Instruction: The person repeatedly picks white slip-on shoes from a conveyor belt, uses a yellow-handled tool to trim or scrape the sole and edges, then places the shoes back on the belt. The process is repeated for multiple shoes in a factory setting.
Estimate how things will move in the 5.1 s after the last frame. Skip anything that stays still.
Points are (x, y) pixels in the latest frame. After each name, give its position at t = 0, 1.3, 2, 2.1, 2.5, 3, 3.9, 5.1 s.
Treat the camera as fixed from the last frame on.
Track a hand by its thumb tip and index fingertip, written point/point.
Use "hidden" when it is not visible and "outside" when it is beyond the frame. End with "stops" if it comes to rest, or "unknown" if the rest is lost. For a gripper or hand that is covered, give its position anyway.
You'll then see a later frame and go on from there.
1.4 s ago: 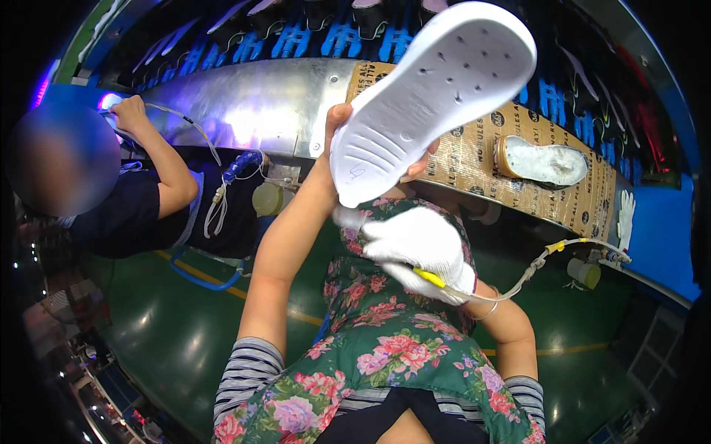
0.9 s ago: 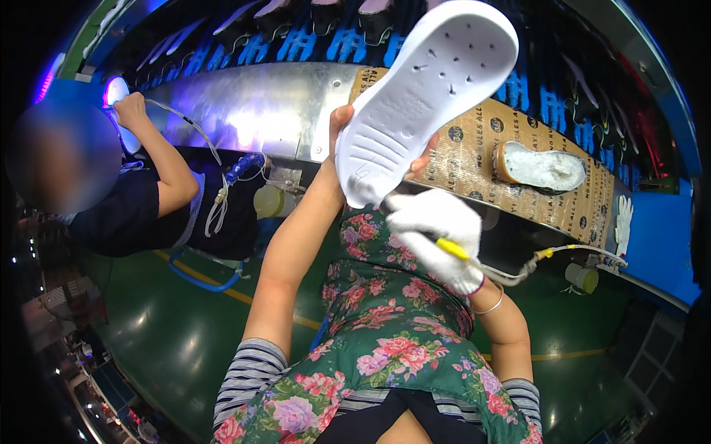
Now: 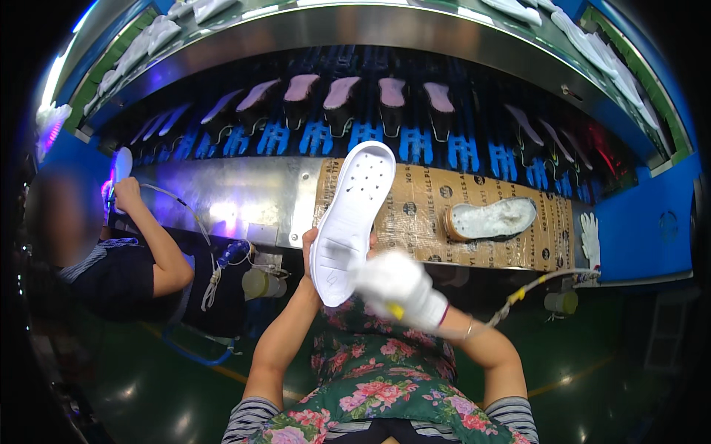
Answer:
yellow-handled brush with hose: (391, 306) (424, 273) (423, 270) (423, 271) (432, 269) (417, 278) (391, 299) (376, 323)
white shoe sole: (351, 222) outside outside outside outside outside hidden hidden
white shoe sole: hidden outside outside outside (158, 84) (346, 311) (363, 277) (322, 259)
left hand: (309, 226)/(368, 220) (335, 1)/outside (241, 12)/(225, 11) (238, 13)/(228, 16) (158, 144)/(131, 151) (324, 247)/(321, 219) (320, 269)/(363, 246) (277, 250)/(348, 237)
right hand: (371, 282)/(354, 277) (396, 272)/(392, 264) (392, 270)/(390, 262) (394, 271)/(392, 263) (406, 268)/(405, 258) (385, 283)/(381, 268) (367, 269)/(354, 257) (344, 314)/(332, 308)

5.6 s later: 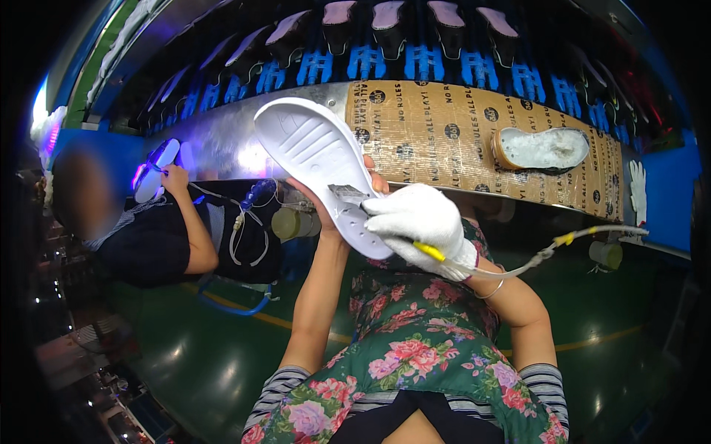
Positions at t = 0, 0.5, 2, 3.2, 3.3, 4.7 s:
yellow-handled brush with hose: (420, 245) (415, 274) (459, 190) (415, 261) stops
white shoe sole: (325, 175) (327, 158) (338, 123) (394, 201) (390, 200) (334, 156)
left hand: (285, 182)/(360, 151) (272, 159)/(342, 119) (319, 113)/(360, 101) (361, 226)/(396, 193) (358, 225)/(393, 192) (297, 182)/(377, 149)
right hand: (384, 236)/(372, 224) (380, 275)/(367, 268) (425, 187)/(420, 170) (390, 228)/(372, 211) (390, 229)/(373, 213) (380, 259)/(370, 252)

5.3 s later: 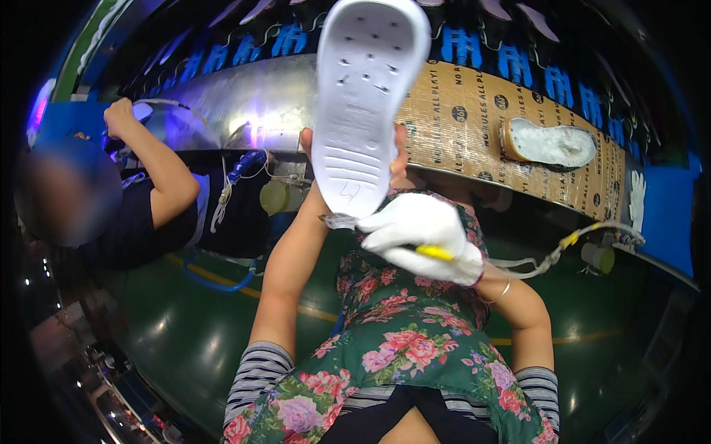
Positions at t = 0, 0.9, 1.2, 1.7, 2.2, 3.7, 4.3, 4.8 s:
yellow-handled brush with hose: (424, 250) (430, 284) (422, 290) (443, 279) (435, 243) (430, 239) (518, 192) (489, 186)
white shoe sole: (361, 105) (415, 112) (433, 123) (442, 145) (376, 96) (375, 131) (348, 110) hidden
left hand: (288, 131)/(395, 120) (317, 109)/(422, 125) (333, 108)/(431, 120) (368, 117)/(434, 137) (293, 103)/(401, 93) (325, 138)/(400, 131) (279, 135)/(364, 94) unknown
right hand: (381, 249)/(371, 243) (384, 274)/(372, 266) (391, 267)/(375, 258) (395, 257)/(379, 252) (386, 248)/(380, 238) (405, 207)/(386, 201) (471, 196)/(475, 184) (458, 175)/(456, 164)

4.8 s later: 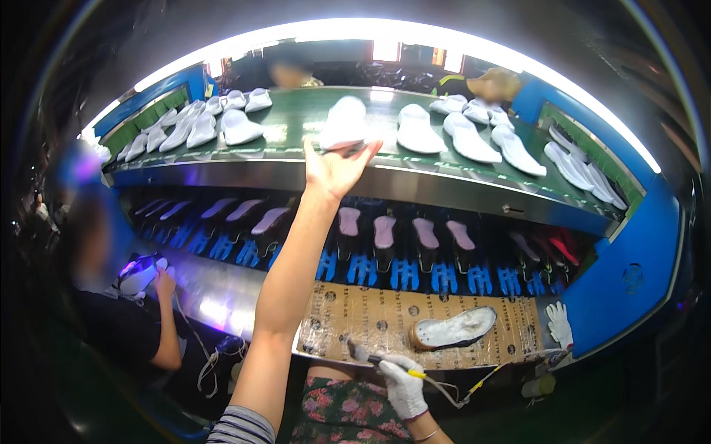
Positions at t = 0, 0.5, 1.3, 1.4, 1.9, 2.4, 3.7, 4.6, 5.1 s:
yellow-handled brush with hose: (407, 370) (403, 372) (413, 374) (415, 375) (397, 370) (395, 368) (371, 382) (353, 408) (352, 421)
white shoe sole: (344, 122) (363, 118) (356, 128) stops
white shoe sole: (239, 127) (239, 127) (239, 127) (239, 127) (230, 162) (304, 380) (334, 377) (311, 365) (297, 351)
left hand: (305, 134)/(355, 133) (375, 141)/(336, 99) (427, 141)/(412, 97) (384, 123)/(370, 86) (224, 206)/(211, 194) (283, 334)/(287, 329) (301, 371)/(341, 359) (276, 359)/(329, 351) (260, 354)/(322, 348)
right hand: (383, 366)/(382, 358) (378, 366)/(378, 358) (390, 368)/(390, 361) (391, 368)/(392, 361) (378, 366)/(378, 359) (368, 369)/(366, 360) (345, 372)/(336, 360) (327, 393)/(319, 386) (323, 415)/(315, 406)

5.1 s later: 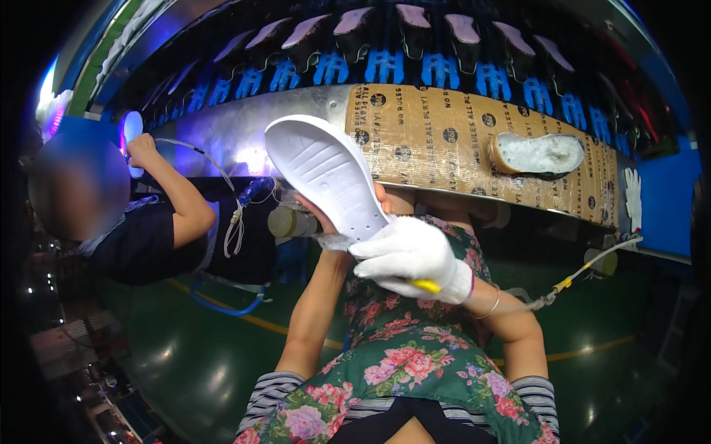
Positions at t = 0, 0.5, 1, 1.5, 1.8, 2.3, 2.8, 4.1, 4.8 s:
yellow-handled brush with hose: (416, 281) (417, 268) (411, 284) (418, 276) (416, 274) (424, 243) (456, 197) (417, 243) (414, 246)
white shoe sole: (331, 183) (325, 174) (332, 160) (364, 164) (389, 175) (400, 171) (345, 177) (380, 190) (343, 156)
left hand: (289, 196)/(368, 172) (280, 185)/(348, 147) (277, 163)/(358, 140) (313, 146)/(401, 163) (358, 141)/(416, 170) (386, 131)/(419, 154) (314, 175)/(345, 151) (350, 206)/(393, 183) (317, 188)/(376, 150)
right hand: (377, 272)/(365, 263) (379, 252)/(368, 244) (379, 280)/(367, 274) (384, 276)/(371, 270) (385, 277)/(373, 272) (394, 246)/(387, 237) (427, 191)/(422, 178) (388, 219)/(378, 209) (378, 238)/(367, 226)

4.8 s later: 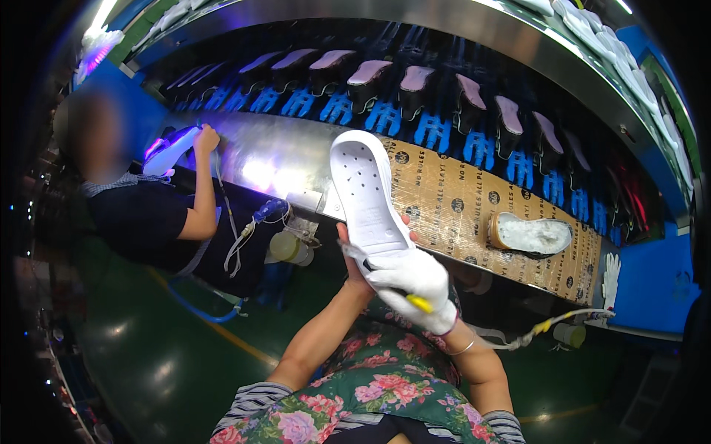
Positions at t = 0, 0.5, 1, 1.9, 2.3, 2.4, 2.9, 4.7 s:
yellow-handled brush with hose: (411, 297) (416, 295) (418, 307) (413, 325) (414, 314) (428, 295) (473, 229) (478, 278)
white shoe sole: (369, 205) (368, 204) (382, 188) (432, 228) (428, 206) (423, 197) (403, 226) outside
left hand: (329, 225)/(391, 204) (324, 216)/(389, 198) (326, 196)/(405, 204) (383, 198)/(432, 224) (369, 187)/(431, 203) (363, 184)/(427, 196) (368, 216)/(420, 223) outside
right hand: (379, 284)/(375, 273) (385, 285)/(375, 275) (381, 304)/(374, 298) (384, 306)/(371, 297) (382, 303)/(377, 295) (386, 292)/(383, 285) (449, 207)/(445, 199) (457, 269)/(461, 259)

